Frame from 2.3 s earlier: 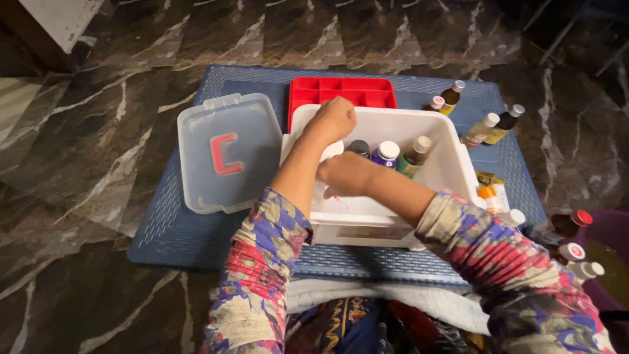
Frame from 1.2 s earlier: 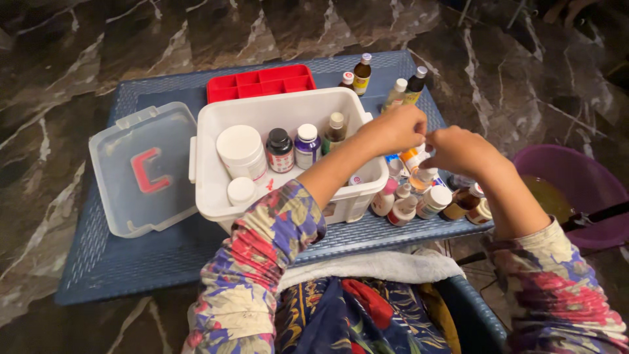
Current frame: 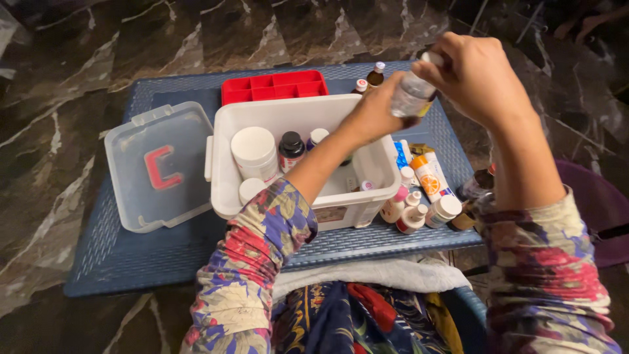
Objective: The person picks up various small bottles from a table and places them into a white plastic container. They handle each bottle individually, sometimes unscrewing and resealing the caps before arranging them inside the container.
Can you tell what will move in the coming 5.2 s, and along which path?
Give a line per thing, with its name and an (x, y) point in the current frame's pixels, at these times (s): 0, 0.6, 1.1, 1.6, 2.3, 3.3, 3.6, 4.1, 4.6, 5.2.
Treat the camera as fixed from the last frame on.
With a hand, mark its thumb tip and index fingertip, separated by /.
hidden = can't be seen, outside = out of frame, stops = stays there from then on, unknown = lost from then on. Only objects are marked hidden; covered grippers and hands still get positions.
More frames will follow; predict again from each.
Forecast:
clear bottle with white cap: (415, 88) (340, 73) (340, 89) (344, 76) (331, 88) (348, 159) (348, 159) (350, 163) stops
left hand: (421, 122)/(414, 82) (356, 101)/(350, 80) (354, 110)/(361, 97) (360, 98)/(339, 74) (340, 116)/(344, 111) (342, 140)/(339, 133) (332, 150)/(337, 149) (342, 157)/(345, 157) (356, 149)/(361, 141) (357, 150)/(362, 143)
right hand: (416, 69)/(444, 65) (319, 60)/(334, 53) (332, 63)/(338, 52) (333, 50)/(347, 46) (340, 62)/(331, 48) (357, 154)/(350, 144) (359, 157)/(350, 145) (361, 159)/(357, 153) (381, 134)/(378, 118) (409, 191)/(399, 171)

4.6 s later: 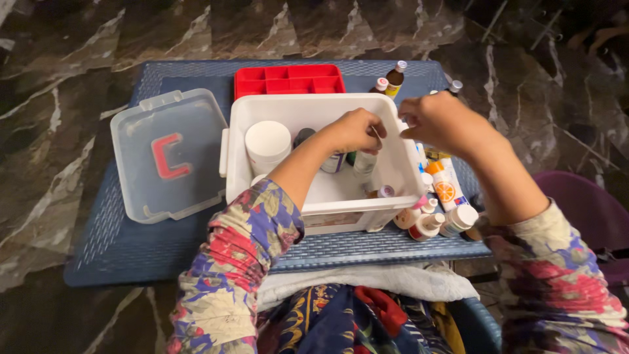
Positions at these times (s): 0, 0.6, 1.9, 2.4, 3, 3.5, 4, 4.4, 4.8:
small clear bottle with white cap: (425, 184) hidden (374, 83) (376, 101) (375, 78) (377, 86) (373, 81) (377, 87) (376, 101)
left hand: (375, 147)/(380, 139) (376, 148)/(380, 141) (386, 99)/(373, 70) (388, 109)/(387, 111) (387, 103)/(387, 84) (382, 110)/(373, 94) (381, 103)/(366, 80) (378, 111)/(365, 85) (380, 128)/(381, 121)
right hand: (405, 134)/(402, 117) (425, 193)/(415, 172) (374, 52)/(394, 49) (379, 45)/(367, 56) (384, 36)/(365, 43) (387, 43)/(371, 41) (365, 50)/(370, 47) (375, 47)/(383, 47) (377, 54)/(383, 50)

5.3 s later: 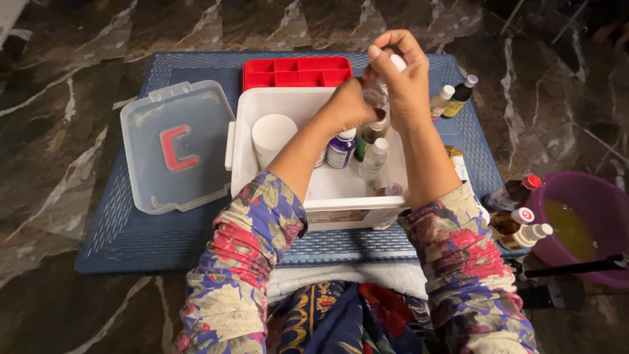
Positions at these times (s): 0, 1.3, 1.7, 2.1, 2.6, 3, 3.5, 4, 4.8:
small clear bottle with white cap: (379, 90) (356, 80) (349, 97) (349, 104) (319, 162) (311, 163) stops
left hand: (381, 115)/(375, 96) (354, 106)/(347, 68) (353, 119)/(351, 94) (349, 103)/(343, 105) (301, 68)/(307, 72) (317, 82)/(317, 86) (326, 92)/(324, 93) (332, 98)/(338, 90) (525, 166)/(526, 154)
right hand: (370, 52)/(378, 46) (356, 63)/(365, 52) (342, 76)/(363, 63) (349, 73)/(358, 68) (325, 162)/(315, 150) (317, 159)/(305, 145) (317, 155)/(307, 141) (357, 127)/(348, 105) (531, 161)/(533, 146)

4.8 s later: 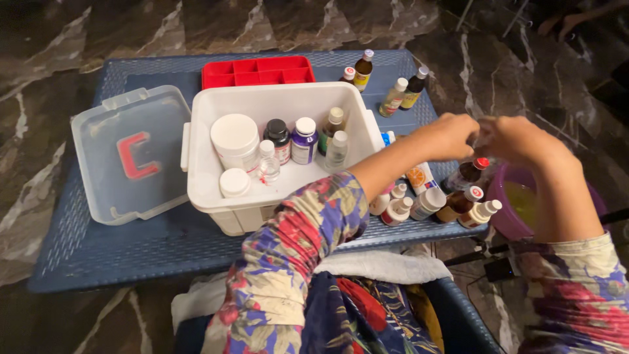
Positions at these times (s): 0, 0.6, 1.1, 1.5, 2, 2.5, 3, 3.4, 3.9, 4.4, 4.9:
dark bottle with red cap: (465, 175) (471, 170) (428, 96) (328, 89) (313, 104) (311, 76) (313, 74) (319, 94) (319, 82) (319, 81) (316, 68)
left hand: (468, 153)/(469, 142) (471, 155)/(472, 141) (396, 104)/(399, 82) (343, 115)/(343, 92) (336, 117)/(341, 99) (341, 98)/(323, 75) (318, 84)/(309, 65) (346, 112)/(344, 101) (337, 107)/(333, 95) (341, 110)/(342, 92) (337, 101)/(329, 71)
right hand: (474, 148)/(476, 134) (480, 170)/(479, 156) (454, 88)/(459, 67) (338, 85)/(345, 64) (308, 64)/(309, 71) (302, 52)/(302, 59) (317, 35)/(315, 44) (331, 53)/(337, 67) (309, 38)/(325, 61) (316, 42)/(333, 58) (308, 41)/(317, 40)

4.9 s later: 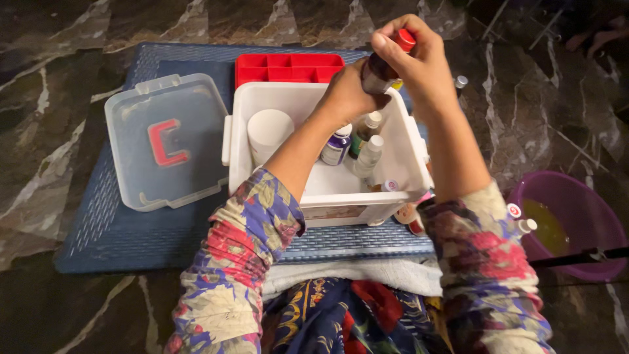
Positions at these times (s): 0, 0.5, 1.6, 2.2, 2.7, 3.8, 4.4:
dark bottle with red cap: (382, 67) (380, 116) (369, 172) (369, 171) (364, 178) (366, 168) (373, 152)
left hand: (387, 101)/(380, 70) (364, 153)/(362, 138) (349, 164)/(348, 158) (345, 162)/(345, 160) (343, 196)/(346, 179) (339, 195)/(346, 175) (343, 193)/(341, 178)
right hand: (377, 39)/(383, 39) (383, 108)/(381, 94) (378, 172)/(366, 155) (378, 167)/(367, 156) (384, 161)/(385, 159) (392, 142)/(401, 137) (399, 121)/(396, 102)

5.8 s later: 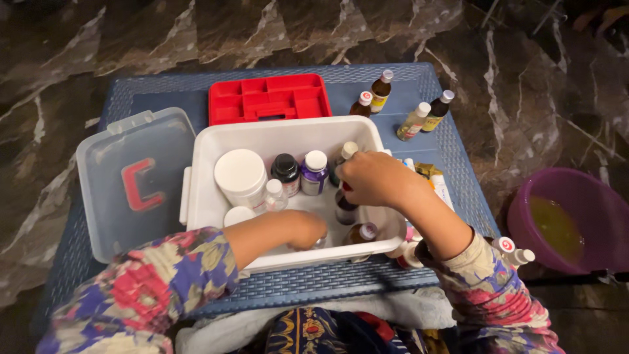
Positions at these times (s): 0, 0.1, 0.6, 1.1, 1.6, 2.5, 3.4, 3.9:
amber bottle with white and red cap: (499, 247) (499, 247) (499, 247) (499, 247) (499, 247) (499, 247) (497, 250) (514, 184)
small flat medicine packet: (320, 239) (320, 242) (312, 222) (313, 227) (333, 197) (443, 182) hidden hidden
left hand: (301, 249)/(308, 244) (301, 243)/(300, 244) (315, 216)/(301, 220) (320, 214)/(320, 211) (335, 187)/(339, 177) (442, 161)/(438, 159) (437, 175)/(434, 171) (471, 203)/(485, 144)
right hand: (354, 192)/(356, 187) (355, 196)/(358, 191) (364, 210)/(359, 198) (353, 215)/(353, 200) (354, 187)/(355, 181) (438, 198)/(438, 189) (503, 247)/(497, 229) (535, 172)/(534, 149)

